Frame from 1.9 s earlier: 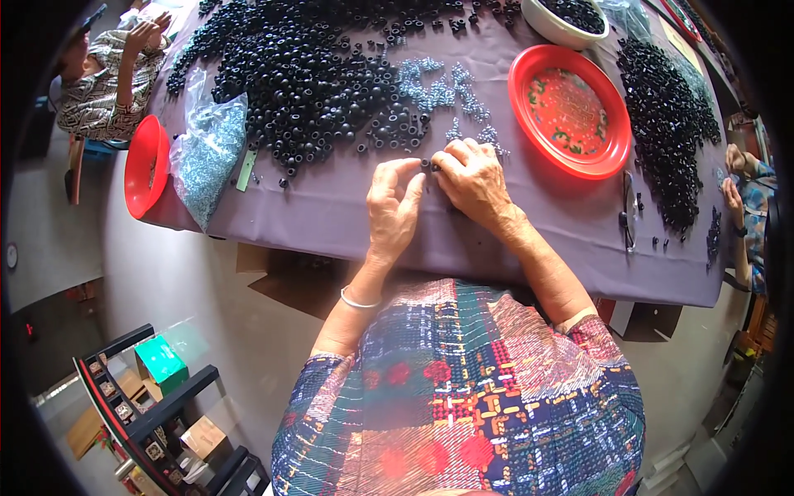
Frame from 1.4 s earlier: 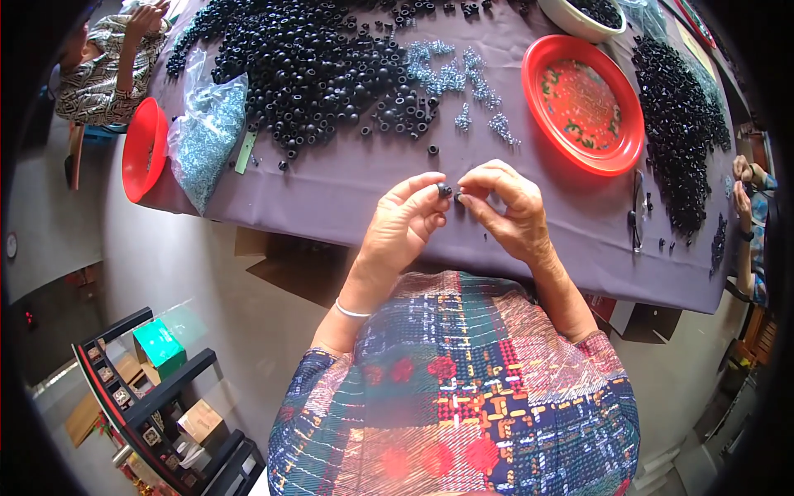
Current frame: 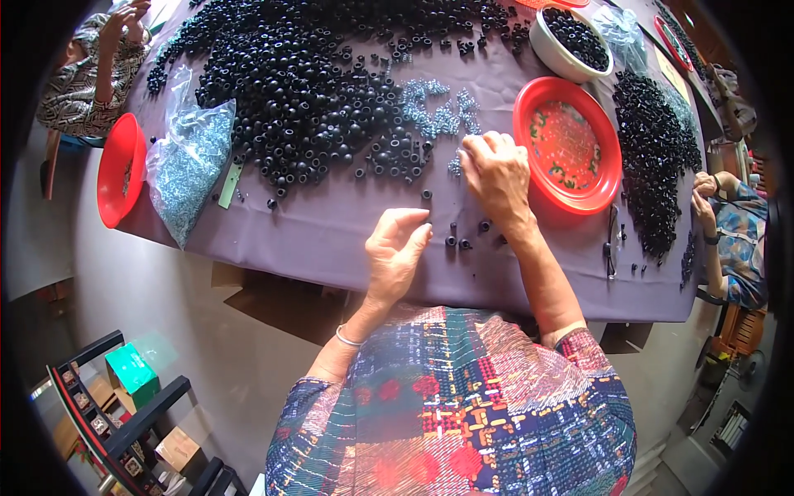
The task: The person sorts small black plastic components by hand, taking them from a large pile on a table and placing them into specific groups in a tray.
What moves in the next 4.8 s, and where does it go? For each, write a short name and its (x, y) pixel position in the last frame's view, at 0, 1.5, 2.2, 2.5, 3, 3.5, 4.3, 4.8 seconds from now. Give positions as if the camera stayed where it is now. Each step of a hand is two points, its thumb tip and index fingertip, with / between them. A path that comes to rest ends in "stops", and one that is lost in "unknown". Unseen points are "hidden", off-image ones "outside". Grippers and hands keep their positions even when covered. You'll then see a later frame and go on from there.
round black plastic cap: hidden (454, 252) (458, 292) (444, 277) (439, 268) (464, 261) (472, 271) (470, 270)
small black plastic plunger: (453, 227) (453, 227) (453, 227) (453, 227) (469, 236) (480, 261) (479, 269) (473, 267)
left hand: (427, 228)/(422, 213) (443, 252)/(450, 236) (447, 286)/(456, 277) (434, 275)/(443, 266) (428, 265)/(437, 254) (447, 255)/(458, 241) (456, 267)/(465, 251) (454, 265)/(463, 252)
right hand: (464, 157)/(466, 147) (466, 256)/(467, 247) (476, 258)/(481, 249) (463, 223)/(460, 213) (465, 244)/(461, 230) (479, 271)/(481, 254) (482, 275)/(490, 267) (479, 272)/(483, 266)

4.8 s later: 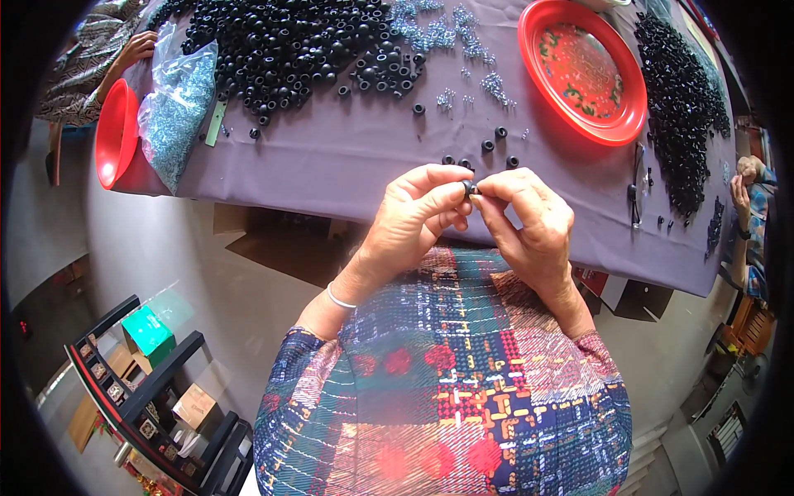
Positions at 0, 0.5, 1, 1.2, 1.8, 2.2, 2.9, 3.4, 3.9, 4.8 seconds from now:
round black plastic cap: (468, 188) (454, 196) (457, 254) (435, 229) (369, 159) (336, 128) stops
tiny metal spring: hidden hidden hidden hidden hidden hidden (465, 96) (454, 100) (469, 105) (462, 115)
left hand: (452, 187)/(463, 173) (443, 197)/(455, 180) (449, 253)/(460, 220) (441, 246)/(453, 221) (344, 133)/(339, 116) (427, 135)/(428, 114) (456, 117)/(452, 97) (452, 113)/(451, 110) (434, 122)/(427, 110) (404, 113)/(402, 98)
right hand: (483, 196)/(485, 187) (469, 203)/(470, 185) (456, 270)/(458, 251) (446, 262)/(450, 246) (450, 111)/(449, 102) (464, 114)/(461, 102) (470, 94)/(466, 93) (460, 111)/(459, 106) (472, 109)/(477, 104) (466, 121)/(469, 111)

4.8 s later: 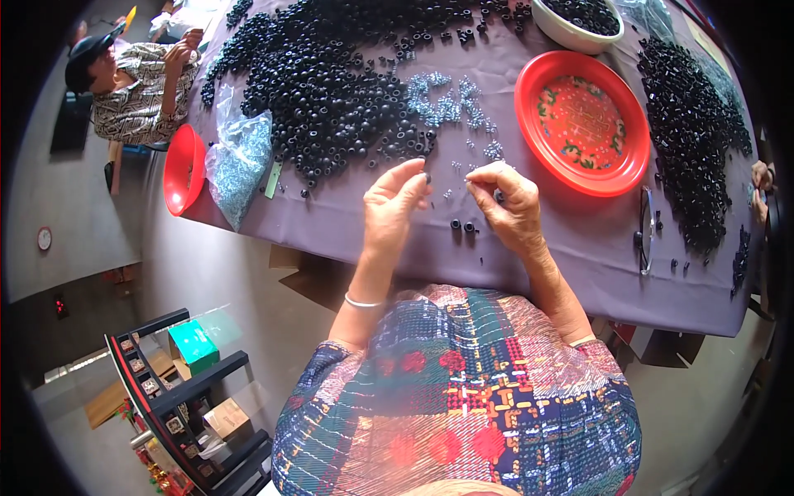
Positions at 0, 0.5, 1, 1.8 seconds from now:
round black plastic cap: (427, 179) (442, 212) (445, 227) (453, 230)
tiny metal spring: (466, 182) (449, 206) (456, 226) hidden
left hand: (421, 181)/(421, 168) (429, 213)/(438, 196) (432, 229)/(440, 213) (445, 229)/(456, 220)
right hand: (470, 187)/(472, 179) (454, 214)/(454, 207) (463, 233)/(461, 228) (460, 237)/(463, 229)

